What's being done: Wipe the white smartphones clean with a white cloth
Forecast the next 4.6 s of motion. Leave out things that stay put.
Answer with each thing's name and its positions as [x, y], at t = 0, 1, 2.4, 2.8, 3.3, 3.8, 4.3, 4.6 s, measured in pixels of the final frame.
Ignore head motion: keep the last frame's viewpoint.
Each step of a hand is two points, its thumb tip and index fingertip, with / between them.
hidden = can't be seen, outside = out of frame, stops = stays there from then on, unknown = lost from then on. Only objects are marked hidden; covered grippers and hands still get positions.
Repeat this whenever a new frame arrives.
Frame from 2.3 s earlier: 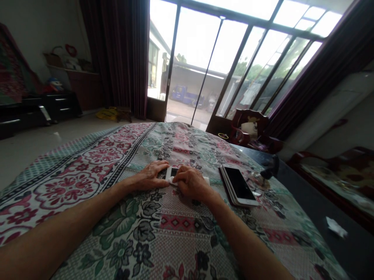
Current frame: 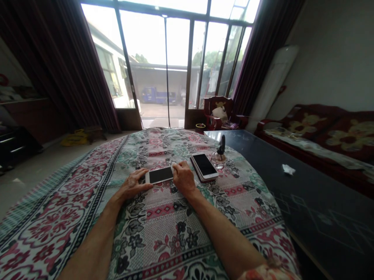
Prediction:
white cloth: [174, 167] [172, 165] [169, 169] [171, 176] [172, 178] [172, 178] [151, 178] [161, 175]
right hand: [175, 169]/[172, 168] [174, 170]/[169, 166] [170, 172]/[167, 172] [173, 178]/[171, 180] [174, 181]/[172, 182] [174, 181]/[172, 181] [150, 183]/[148, 182] [161, 176]/[159, 177]

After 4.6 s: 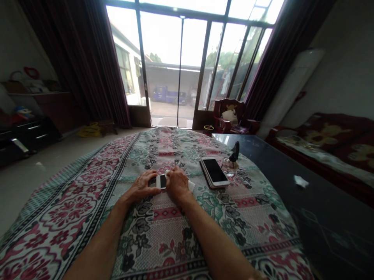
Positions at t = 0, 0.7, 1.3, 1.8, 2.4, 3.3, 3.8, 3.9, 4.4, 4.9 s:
white cloth: [169, 176] [165, 175] [167, 175] [185, 170] [170, 173] [183, 170] [171, 176] [180, 173] [165, 179] [183, 169]
right hand: [169, 177]/[167, 178] [164, 178]/[163, 178] [167, 178]/[166, 179] [185, 170]/[183, 172] [171, 175]/[169, 176] [184, 171]/[183, 173] [172, 177]/[172, 179] [181, 174]/[180, 175] [165, 181]/[165, 183] [185, 169]/[181, 169]

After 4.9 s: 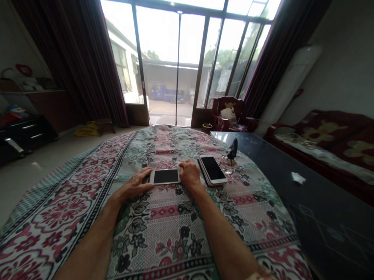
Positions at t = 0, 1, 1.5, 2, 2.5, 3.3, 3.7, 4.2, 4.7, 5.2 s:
white cloth: [181, 167] [179, 168] [180, 171] [180, 173] [178, 169] [177, 166] [180, 171] [181, 173] [180, 170] [175, 174]
right hand: [182, 167]/[178, 168] [180, 169]/[177, 171] [181, 170]/[180, 173] [181, 173]/[181, 176] [181, 170]/[179, 170] [179, 165]/[179, 169] [182, 172]/[180, 174] [183, 174]/[182, 177] [182, 172]/[180, 174] [177, 175]/[176, 177]

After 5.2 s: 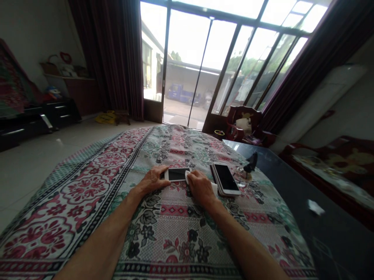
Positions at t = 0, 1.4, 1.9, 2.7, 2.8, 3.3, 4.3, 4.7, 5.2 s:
white cloth: [188, 176] [180, 175] [180, 173] [188, 169] [183, 169] [177, 168] [194, 173] [197, 176] [193, 174]
right hand: [190, 177]/[188, 178] [183, 178]/[181, 181] [182, 179]/[179, 179] [188, 172]/[184, 170] [180, 174]/[178, 171] [175, 175]/[175, 170] [172, 172]/[170, 170] [174, 176]/[171, 177] [173, 172]/[170, 170]

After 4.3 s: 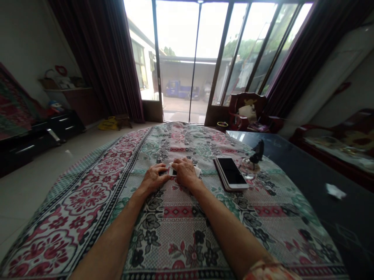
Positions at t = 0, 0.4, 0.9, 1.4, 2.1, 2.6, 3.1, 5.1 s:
white cloth: [196, 170] [199, 173] [196, 171] [208, 167] [189, 160] [209, 170] [171, 170] [170, 171]
left hand: [170, 176]/[169, 171] [168, 176]/[169, 171] [168, 176]/[170, 171] [167, 175]/[169, 171] [174, 177]/[174, 163] [173, 180]/[171, 168] [171, 181]/[172, 168] unknown
right hand: [174, 172]/[171, 169] [176, 175]/[173, 177] [174, 172]/[171, 170] [187, 165]/[180, 165] [192, 163]/[186, 162] [186, 164]/[185, 167] [172, 175]/[172, 175] [171, 176]/[170, 174]

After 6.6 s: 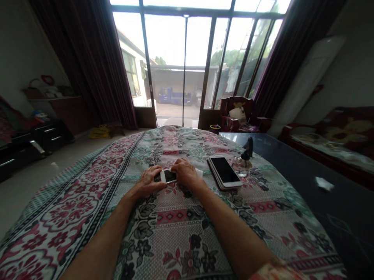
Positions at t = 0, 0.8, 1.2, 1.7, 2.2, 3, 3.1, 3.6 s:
small white smartphone: [172, 175] [172, 174] [172, 174] [173, 174] [168, 169] stops
white cloth: [198, 173] [198, 170] [203, 168] [207, 169] [182, 165] [180, 165] [180, 166] [179, 177]
left hand: [165, 184]/[165, 172] [165, 184]/[165, 171] [165, 184]/[165, 171] [166, 183]/[165, 172] [168, 180]/[158, 175] [165, 180]/[167, 172] stops
right hand: [173, 173]/[172, 175] [176, 179]/[172, 179] [179, 178]/[176, 179] [183, 174]/[179, 174] [183, 165]/[182, 168] [180, 167]/[179, 169] [179, 169]/[178, 170] [182, 182]/[176, 180]

